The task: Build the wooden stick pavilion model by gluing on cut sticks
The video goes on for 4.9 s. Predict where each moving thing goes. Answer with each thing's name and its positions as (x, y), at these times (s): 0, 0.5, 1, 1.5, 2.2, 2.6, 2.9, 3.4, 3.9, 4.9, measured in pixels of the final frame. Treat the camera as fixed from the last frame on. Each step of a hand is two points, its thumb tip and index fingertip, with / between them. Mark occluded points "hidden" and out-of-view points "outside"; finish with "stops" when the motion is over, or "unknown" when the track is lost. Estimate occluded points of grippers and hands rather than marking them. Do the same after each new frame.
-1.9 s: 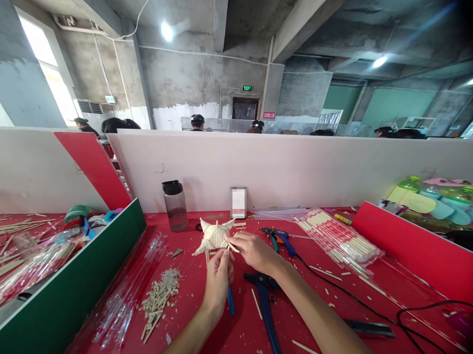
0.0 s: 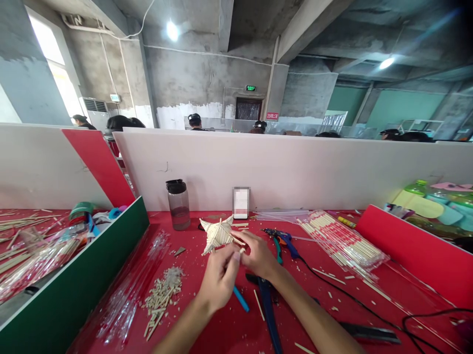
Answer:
short cut wooden stick: (242, 251) (223, 220) (225, 221) hidden hidden hidden hidden hidden hidden (233, 224)
left hand: (239, 250)/(238, 266) (219, 222)/(224, 227) (221, 224)/(225, 227) (220, 225)/(225, 227) (220, 225)/(224, 228) (220, 225)/(225, 227) (220, 225)/(224, 228) (220, 225)/(224, 227) (220, 225)/(224, 227) (232, 226)/(232, 233)
right hand: (235, 247)/(228, 233) (235, 238)/(228, 231) (237, 241)/(231, 231) (237, 241)/(231, 233) (236, 240)/(230, 234) (238, 243)/(230, 234) (235, 242)/(230, 234) (237, 243)/(229, 233) (239, 245)/(229, 234) (247, 245)/(247, 240)

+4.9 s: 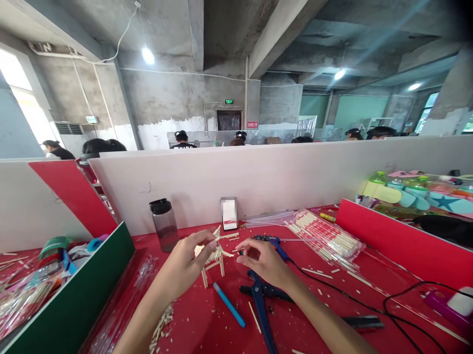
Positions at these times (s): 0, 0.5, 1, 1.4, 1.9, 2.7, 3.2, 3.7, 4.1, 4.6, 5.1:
short cut wooden stick: (218, 239) (227, 256) (232, 264) (217, 246) (236, 265) (224, 260) (220, 258) stops
left hand: (216, 241)/(218, 249) (227, 258)/(228, 270) (226, 264)/(233, 269) (218, 251)/(217, 262) (241, 266)/(235, 279) (227, 262)/(224, 276) (224, 260)/(223, 273) (222, 261)/(221, 269) (221, 261)/(220, 269) (218, 260)/(219, 267) (218, 260)/(217, 269)
right hand: (235, 258)/(236, 252) (230, 257)/(228, 258) (232, 263)/(237, 266) (241, 242)/(245, 256) (240, 253)/(227, 244) (247, 247)/(245, 254) (228, 260)/(221, 257) (228, 259)/(226, 262) (226, 260)/(224, 261) (224, 259)/(216, 249) (223, 258)/(215, 251)

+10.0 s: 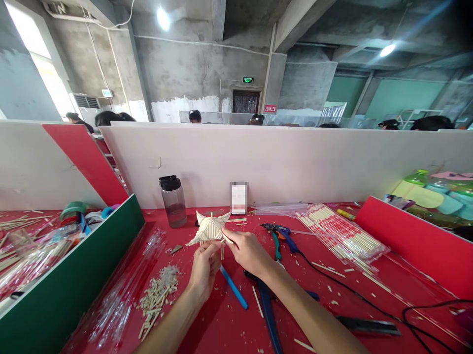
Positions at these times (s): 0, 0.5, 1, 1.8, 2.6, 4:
wooden stick pavilion model: (211, 231) (210, 232) (214, 230) (221, 236) stops
short cut wooden stick: (222, 242) (222, 242) (244, 267) (221, 216) (224, 222) (223, 222)
left hand: (222, 243)/(223, 248) (221, 242)/(224, 246) (239, 261)/(237, 270) (218, 220)/(222, 221) (219, 222)/(223, 225) (218, 223)/(223, 226)
right hand: (230, 242)/(218, 228) (229, 242)/(218, 227) (234, 237)/(223, 225) (234, 233)/(231, 232) (236, 234)/(232, 232) (237, 236)/(231, 233)

